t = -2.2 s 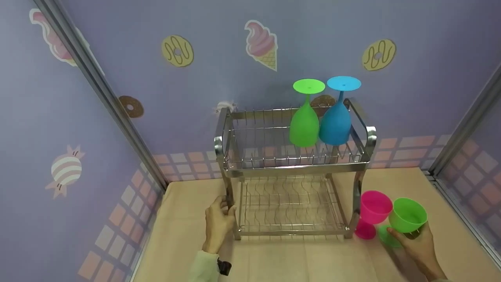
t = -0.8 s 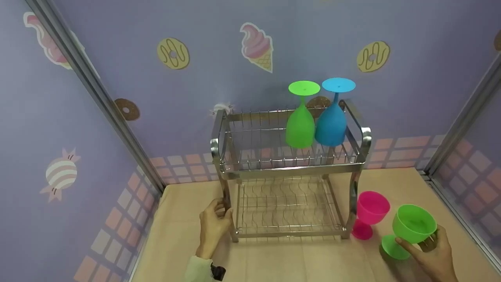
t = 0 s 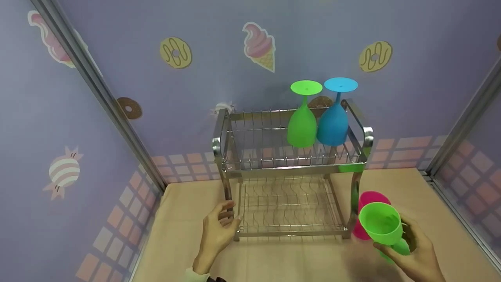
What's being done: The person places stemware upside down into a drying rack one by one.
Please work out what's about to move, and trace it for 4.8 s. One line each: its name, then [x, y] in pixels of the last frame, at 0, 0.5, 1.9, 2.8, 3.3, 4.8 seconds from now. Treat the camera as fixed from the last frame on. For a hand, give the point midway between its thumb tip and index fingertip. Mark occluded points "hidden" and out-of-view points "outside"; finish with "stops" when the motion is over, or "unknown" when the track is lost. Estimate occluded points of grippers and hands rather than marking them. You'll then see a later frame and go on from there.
green plastic goblet: [384, 229] [358, 227] [318, 231] [315, 230] [307, 221] [323, 218]
left hand: [235, 207] [257, 213] [296, 224] [294, 224] [282, 217] [271, 213]
right hand: [380, 226] [354, 225] [311, 229] [311, 230] [317, 233] [322, 211]

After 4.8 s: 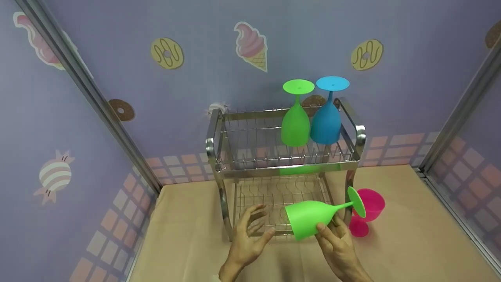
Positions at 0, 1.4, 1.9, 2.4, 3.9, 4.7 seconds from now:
green plastic goblet: [317, 216] [284, 155] [271, 130] [261, 115] [260, 121] [261, 121]
left hand: [266, 212] [221, 196] stops
right hand: [316, 209] [281, 152] [265, 126] [257, 109] [258, 114] [261, 114]

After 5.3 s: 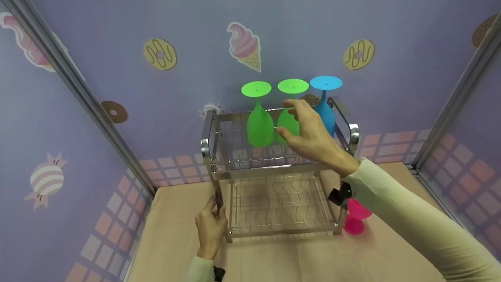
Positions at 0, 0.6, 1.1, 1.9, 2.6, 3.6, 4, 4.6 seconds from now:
pink plastic goblet: [358, 212] [358, 212] [358, 212] [358, 212] [358, 207] [357, 208] [365, 207] [370, 206]
right hand: [277, 113] [328, 128] [354, 152] [373, 187] [364, 204] [356, 203] [362, 202] [370, 206]

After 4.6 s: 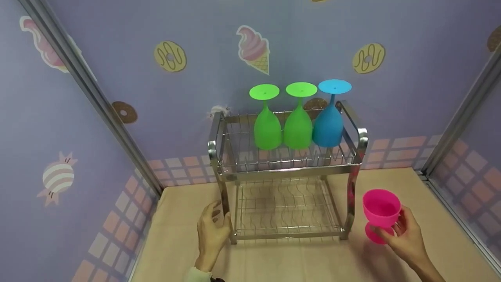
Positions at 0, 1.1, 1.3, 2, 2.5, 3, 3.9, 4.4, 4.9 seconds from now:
pink plastic goblet: [380, 215] [343, 214] [333, 212] [311, 212] [309, 215] [308, 218] [307, 214] [311, 214] [313, 213]
left hand: [223, 205] [263, 214] [270, 211] [284, 210] [287, 211] [286, 212] [280, 210] [284, 209] [286, 209]
right hand: [377, 212] [337, 213] [328, 210] [305, 210] [302, 214] [303, 217] [311, 225] [314, 209] [311, 207]

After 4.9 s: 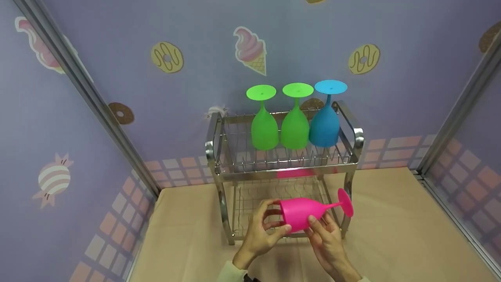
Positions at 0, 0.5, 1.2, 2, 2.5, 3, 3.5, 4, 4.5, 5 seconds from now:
pink plastic goblet: [310, 212] [313, 211] [304, 207] [278, 186] [256, 156] [231, 124] [227, 119] [230, 119] [229, 123] [230, 125]
left hand: [284, 209] [277, 208] [222, 199] [221, 204] stops
right hand: [308, 207] [311, 205] [302, 203] [273, 183] [251, 155] [226, 121] [223, 115] [226, 114] [226, 120] [228, 122]

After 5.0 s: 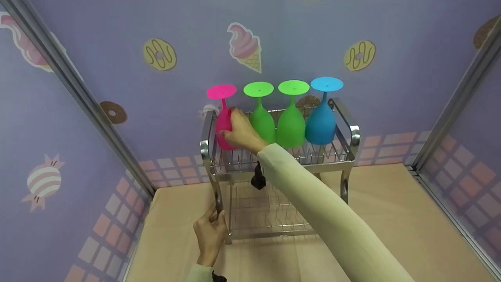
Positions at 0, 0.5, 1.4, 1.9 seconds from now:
right hand: [223, 121] [224, 120] [225, 128] [252, 147]

